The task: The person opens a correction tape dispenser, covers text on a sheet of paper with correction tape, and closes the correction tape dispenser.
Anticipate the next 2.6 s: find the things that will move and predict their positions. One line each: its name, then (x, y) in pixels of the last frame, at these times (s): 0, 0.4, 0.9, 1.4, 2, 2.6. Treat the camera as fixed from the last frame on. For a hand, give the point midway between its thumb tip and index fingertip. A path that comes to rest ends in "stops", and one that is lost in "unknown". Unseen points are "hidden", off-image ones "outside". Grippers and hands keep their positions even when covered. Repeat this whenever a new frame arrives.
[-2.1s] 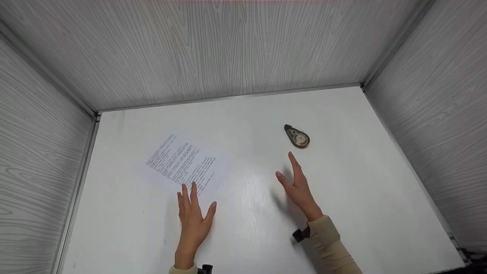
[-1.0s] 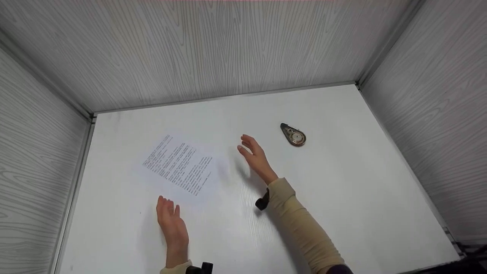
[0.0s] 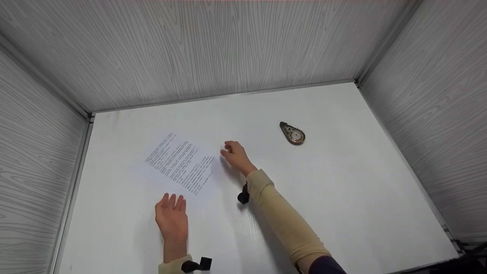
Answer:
printed sheet of paper: (183, 164) (188, 163) (187, 163) (187, 163) (187, 163) (192, 155)
left hand: (162, 192) (160, 193) (160, 193) (165, 196) (163, 195) (184, 187)
right hand: (220, 143) (223, 153) (224, 155) (224, 156) (224, 154) (230, 155)

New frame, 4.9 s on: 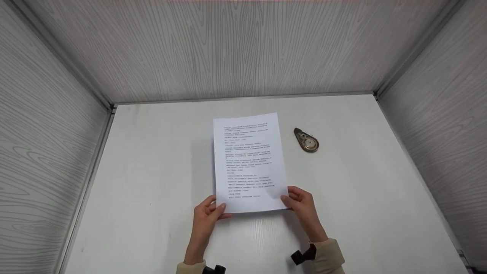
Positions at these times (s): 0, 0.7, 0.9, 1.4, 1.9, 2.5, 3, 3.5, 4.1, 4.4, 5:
printed sheet of paper: (250, 163) (253, 174) (254, 178) (256, 183) stops
left hand: (223, 196) (225, 203) (227, 206) (229, 211) (225, 208) (230, 207) (236, 209) (236, 210) unknown
right hand: (278, 189) (281, 195) (282, 198) (283, 201) (283, 203) (283, 202) (284, 198) (305, 158) (304, 133) (302, 134) (300, 134)

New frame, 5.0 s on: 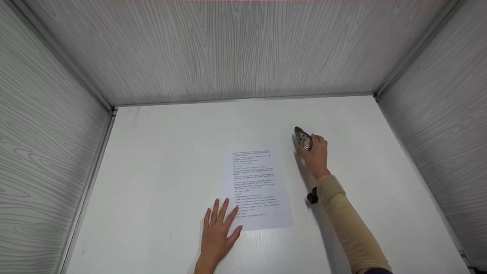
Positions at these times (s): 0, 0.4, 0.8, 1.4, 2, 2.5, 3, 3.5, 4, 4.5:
correction tape dispenser: (305, 140) (300, 144) (293, 159) (284, 190) (277, 200) (274, 203) (276, 204) (274, 207) (278, 205) (281, 205)
small dark dispenser cap: (298, 129) (290, 131) (281, 145) (271, 174) (263, 184) (260, 186) (261, 185) (253, 182) (236, 179) (205, 186)
right hand: (301, 137) (294, 140) (286, 155) (276, 186) (269, 196) (266, 199) (268, 200) (266, 202) (269, 200) (271, 200)

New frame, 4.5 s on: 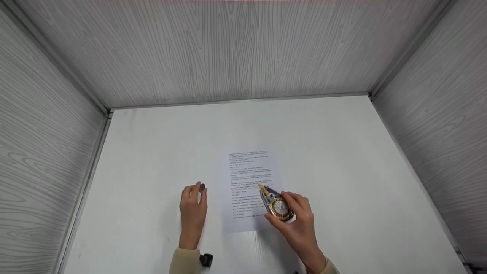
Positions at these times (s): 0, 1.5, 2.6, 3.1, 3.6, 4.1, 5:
correction tape dispenser: (279, 205) (281, 204) (272, 206) (268, 210) (266, 202) (268, 206) (278, 189)
small dark dispenser cap: (202, 187) (189, 185) stops
left hand: (201, 183) (187, 181) (259, 196) (259, 197) (258, 197) (264, 202) (247, 201)
right hand: (268, 200) (271, 200) (265, 200) (262, 204) (272, 192) (271, 192) (279, 179)

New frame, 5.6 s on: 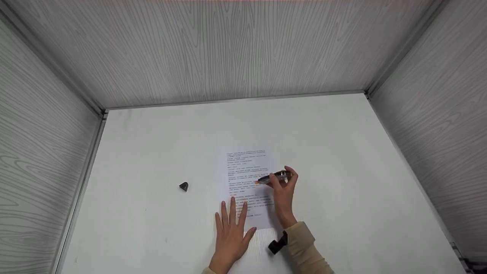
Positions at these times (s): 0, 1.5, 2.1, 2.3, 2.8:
right hand: (275, 166) (268, 163) (266, 163) stops

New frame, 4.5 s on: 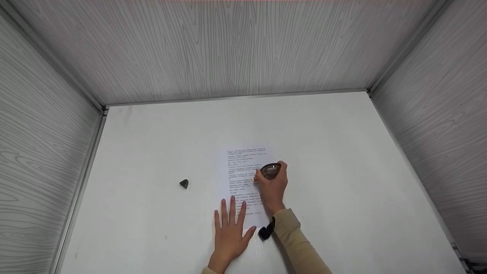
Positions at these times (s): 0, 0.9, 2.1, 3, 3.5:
correction tape dispenser: (269, 171) (272, 171) (275, 171) (281, 171) (277, 174)
right hand: (263, 162) (266, 161) (269, 161) (276, 161) (271, 164)

